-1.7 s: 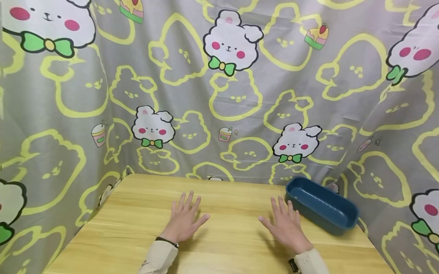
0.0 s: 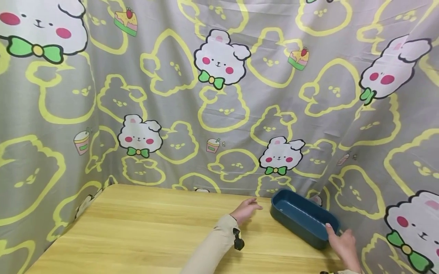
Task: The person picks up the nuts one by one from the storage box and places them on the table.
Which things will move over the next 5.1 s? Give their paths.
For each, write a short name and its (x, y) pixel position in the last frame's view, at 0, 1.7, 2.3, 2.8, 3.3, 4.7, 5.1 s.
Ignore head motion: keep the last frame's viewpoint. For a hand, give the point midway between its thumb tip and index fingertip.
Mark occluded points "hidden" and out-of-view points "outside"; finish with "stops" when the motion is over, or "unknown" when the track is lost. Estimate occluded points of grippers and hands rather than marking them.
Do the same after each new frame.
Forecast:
blue plastic storage box: hidden (304, 223) (295, 223) (279, 223) (277, 225) (247, 226) (238, 229)
left hand: (260, 204) (277, 207) (267, 212) (251, 219) (245, 212) (218, 220) (207, 226)

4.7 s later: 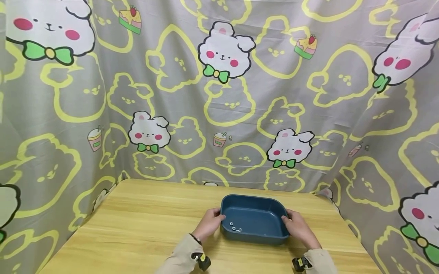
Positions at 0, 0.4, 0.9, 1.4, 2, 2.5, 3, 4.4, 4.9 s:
blue plastic storage box: (254, 219) (245, 222) stops
left hand: (226, 213) (215, 218) (213, 221) (213, 220) (213, 220) (214, 221) (215, 220) (209, 209) (216, 208)
right hand: (283, 214) (274, 216) (275, 220) (276, 218) stops

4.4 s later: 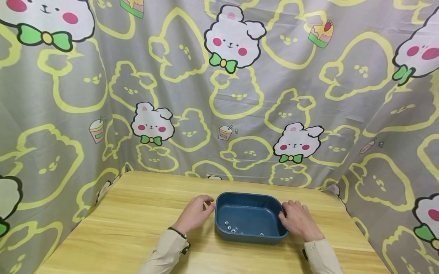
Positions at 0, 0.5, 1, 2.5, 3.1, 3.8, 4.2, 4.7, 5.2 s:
left hand: (214, 204) (221, 203) (230, 214) (229, 226) (232, 227) (235, 228) (233, 225) (230, 221) (224, 215)

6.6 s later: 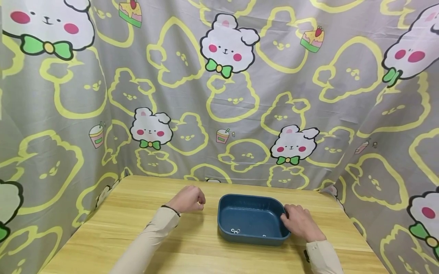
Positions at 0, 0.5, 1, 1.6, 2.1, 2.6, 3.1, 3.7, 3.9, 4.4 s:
small silver nut: (202, 210) (197, 212) (195, 215) hidden hidden hidden (193, 216) stops
left hand: (202, 207) (196, 212) (193, 216) (192, 217) (192, 217) (192, 218) (193, 211) (207, 200) (215, 200) (232, 214)

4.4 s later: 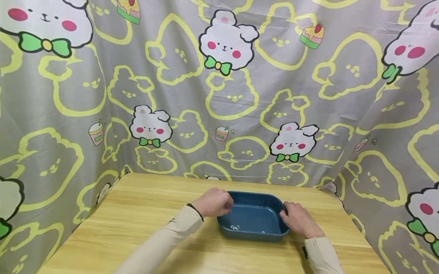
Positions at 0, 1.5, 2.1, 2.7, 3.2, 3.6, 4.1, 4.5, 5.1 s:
small silver nut: (232, 227) hidden hidden hidden hidden hidden (229, 222) (226, 217) (219, 212)
left hand: (231, 211) (233, 228) (234, 225) (235, 226) (234, 226) (232, 225) (229, 221) (226, 215) (220, 209)

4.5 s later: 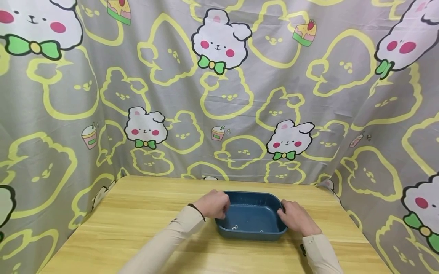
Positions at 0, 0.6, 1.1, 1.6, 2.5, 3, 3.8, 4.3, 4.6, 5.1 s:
small silver nut: (224, 218) (217, 212) (209, 209) (198, 210) (187, 212) (188, 214) (188, 214) (187, 213) (187, 213) hidden
left hand: (223, 215) (217, 209) (209, 206) (196, 207) (184, 212) (186, 215) (187, 216) (183, 208) (193, 199) (220, 201)

